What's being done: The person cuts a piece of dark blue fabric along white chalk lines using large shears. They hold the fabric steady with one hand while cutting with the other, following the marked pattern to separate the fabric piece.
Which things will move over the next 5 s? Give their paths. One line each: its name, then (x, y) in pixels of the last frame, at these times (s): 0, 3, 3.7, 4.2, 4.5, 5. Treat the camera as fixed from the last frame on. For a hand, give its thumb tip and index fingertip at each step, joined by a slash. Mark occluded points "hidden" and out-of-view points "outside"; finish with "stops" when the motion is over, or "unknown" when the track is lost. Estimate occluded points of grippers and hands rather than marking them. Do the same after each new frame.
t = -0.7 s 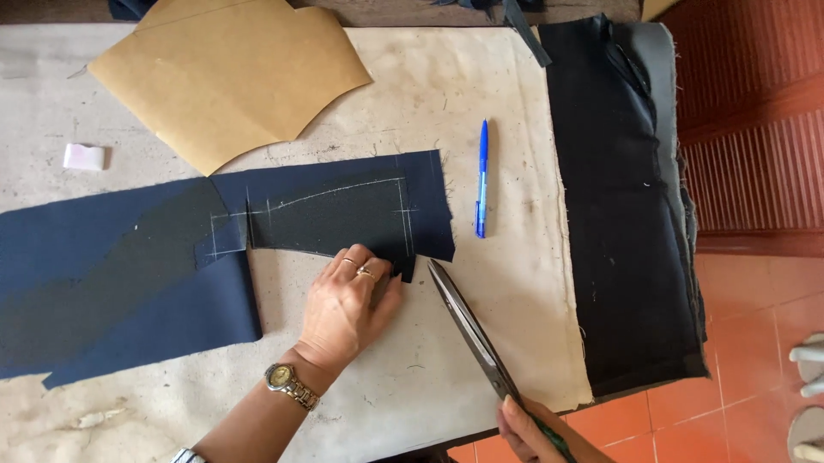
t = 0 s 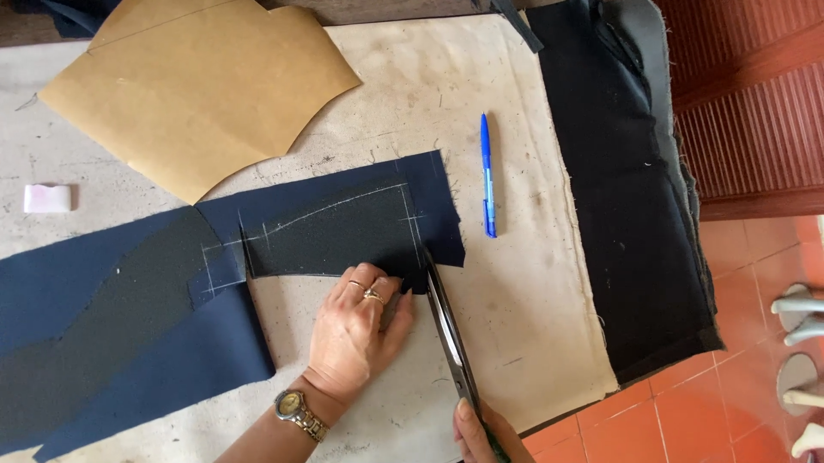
large green-handled shears: (463, 379) (466, 397) (457, 384) (457, 386) (458, 386) (453, 366)
right hand: (462, 400)/(458, 436) (468, 436)/(468, 439) (434, 438)/(455, 406) (449, 423)/(455, 414) (448, 421)/(455, 415) (441, 414)/(453, 388)

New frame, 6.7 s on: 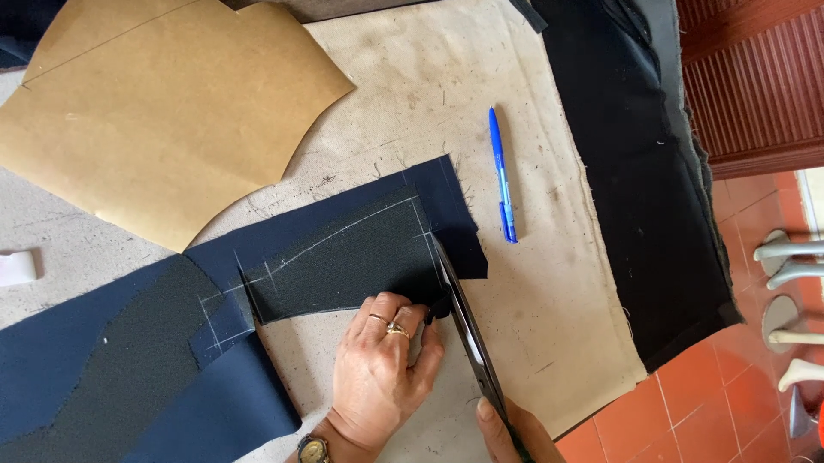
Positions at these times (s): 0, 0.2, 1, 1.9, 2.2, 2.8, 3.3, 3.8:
large green-handled shears: (484, 377) (484, 377) (476, 382) (478, 377) (486, 365) (480, 355) stops
left hand: (433, 323)/(427, 320) (434, 323)/(427, 320) (432, 321)/(424, 317) (430, 342)/(416, 342) (455, 377)/(435, 354) (326, 355)/(317, 315) stops
right hand: (465, 453)/(477, 403) (464, 455)/(477, 400) (478, 405)/(466, 458) (486, 387)/(481, 447) (487, 381)/(500, 440) (478, 369)/(488, 432) (468, 374)/(477, 429) (471, 360)/(488, 431)

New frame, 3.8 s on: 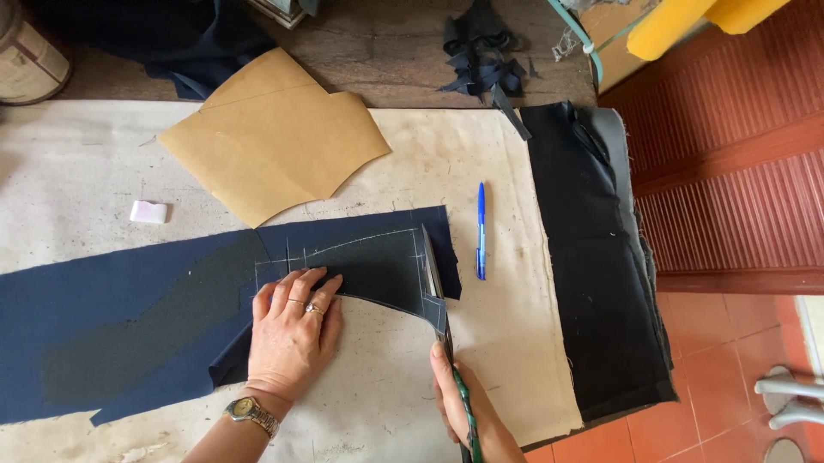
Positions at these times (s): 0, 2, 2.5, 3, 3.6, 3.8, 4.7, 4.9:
large green-handled shears: (443, 334) hidden (509, 217) (508, 214) (505, 210) (506, 207) (480, 206) (473, 208)
left hand: (337, 304)/(338, 278) (432, 320)/(411, 289) (427, 313)/(413, 283) (427, 313)/(414, 283) (426, 314)/(412, 285) stops

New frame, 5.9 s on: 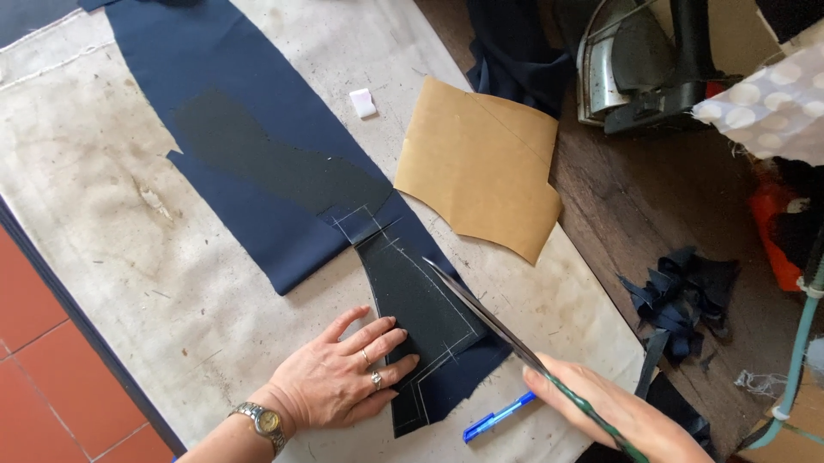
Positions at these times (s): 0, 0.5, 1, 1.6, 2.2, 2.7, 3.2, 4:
large green-handled shears: (524, 352) (496, 326) (491, 319) (437, 304) (424, 303) (494, 400) outside outside
chalk-outlined dark fabric piece: (417, 311) (417, 311) (417, 311) (417, 311) (417, 311) (417, 311) (426, 331) (208, 283)
left hand: (396, 391)/(415, 359) (394, 391)/(412, 357) (392, 389)/(412, 356) (396, 388)/(414, 355) (396, 389)/(413, 356) (399, 391)/(416, 356) (416, 309)/(437, 285) (179, 262)/(186, 235)
right hand: outside/(534, 356) (494, 344)/(529, 365) (493, 339)/(528, 359) (483, 443)/(466, 341) (465, 427)/(453, 344) outside/(494, 401) outside outside

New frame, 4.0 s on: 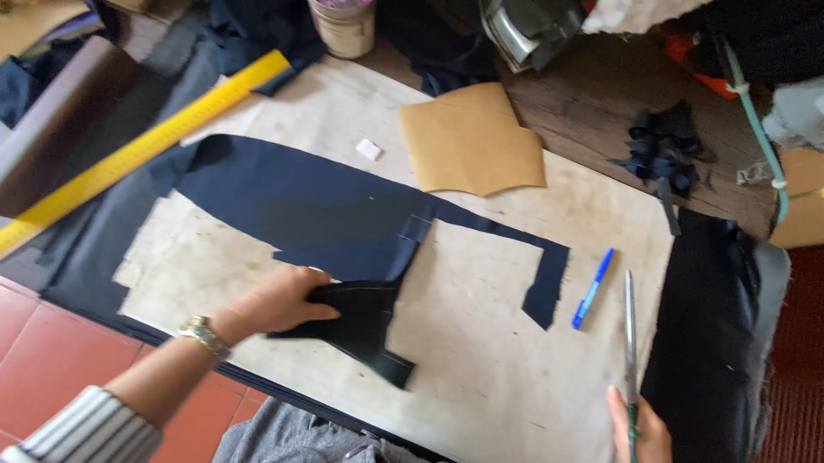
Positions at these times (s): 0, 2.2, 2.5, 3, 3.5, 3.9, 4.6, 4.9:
large green-handled shears: (631, 373) (630, 371) (623, 350) (619, 311) (619, 311) (619, 311) (620, 337) (617, 339)
chalk-outlined dark fabric piece: (354, 324) (328, 314) stops
brown paper pattern: (470, 141) (283, 38) (209, 27) (220, 18) stops
blue ballpoint pen: (592, 289) (592, 289) (592, 289) (598, 272) (628, 271) stops
left hand: (336, 315)/(326, 299) (195, 55)/(191, 54) (151, 100)/(163, 89) (340, 134)/(336, 120) (351, 128)/(343, 122) (364, 153)/(359, 141) (230, 217)/(223, 195) (218, 225)/(217, 202)
right hand: (612, 393)/(609, 410) (600, 387)/(643, 397) (610, 379)/(638, 369) (600, 301)/(594, 282) (567, 251)/(581, 253) (587, 264)/(604, 264) (610, 363)/(641, 353) (601, 381)/(638, 365)

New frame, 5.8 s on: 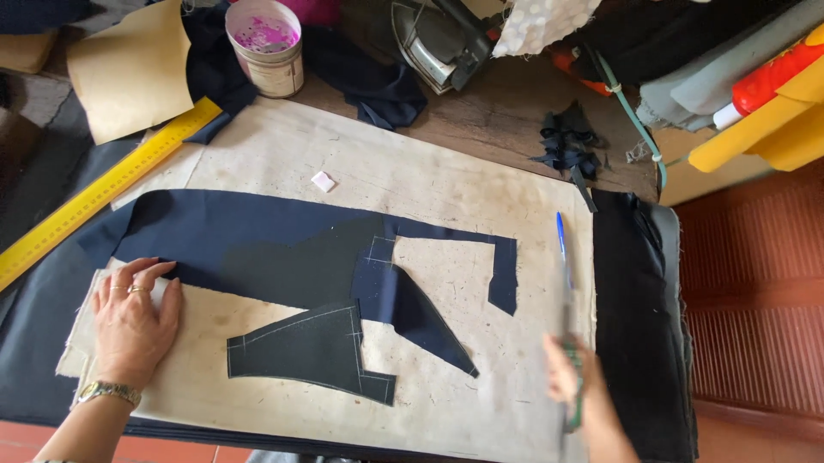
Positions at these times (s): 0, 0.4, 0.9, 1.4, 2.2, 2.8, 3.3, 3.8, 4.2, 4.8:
large green-handled shears: (568, 341) (440, 346) (418, 314) (496, 301) (637, 300) (642, 300) (641, 277) stops
long dark blue fabric: (273, 251) (273, 251) (273, 251) (273, 251) (273, 251) (273, 251) (273, 251) (298, 260) (281, 261) (286, 260)
left hand: (174, 285)/(171, 266) (173, 283)/(170, 266) (176, 280)/(172, 264) (174, 286)/(170, 265) (465, 239)/(478, 238) (418, 205)/(420, 189) (200, 367)/(198, 351) (317, 204)/(308, 194) (325, 166)/(320, 164) (213, 210)/(201, 207)
right hand: (544, 337)/(551, 342) (448, 331)/(424, 369) (402, 289)/(392, 326) (460, 290)/(458, 309) (587, 335)/(614, 337) (597, 337)/(625, 325) (511, 279)/(515, 274) (437, 334)/(455, 330) (441, 338)/(452, 340) (483, 302)/(487, 299)

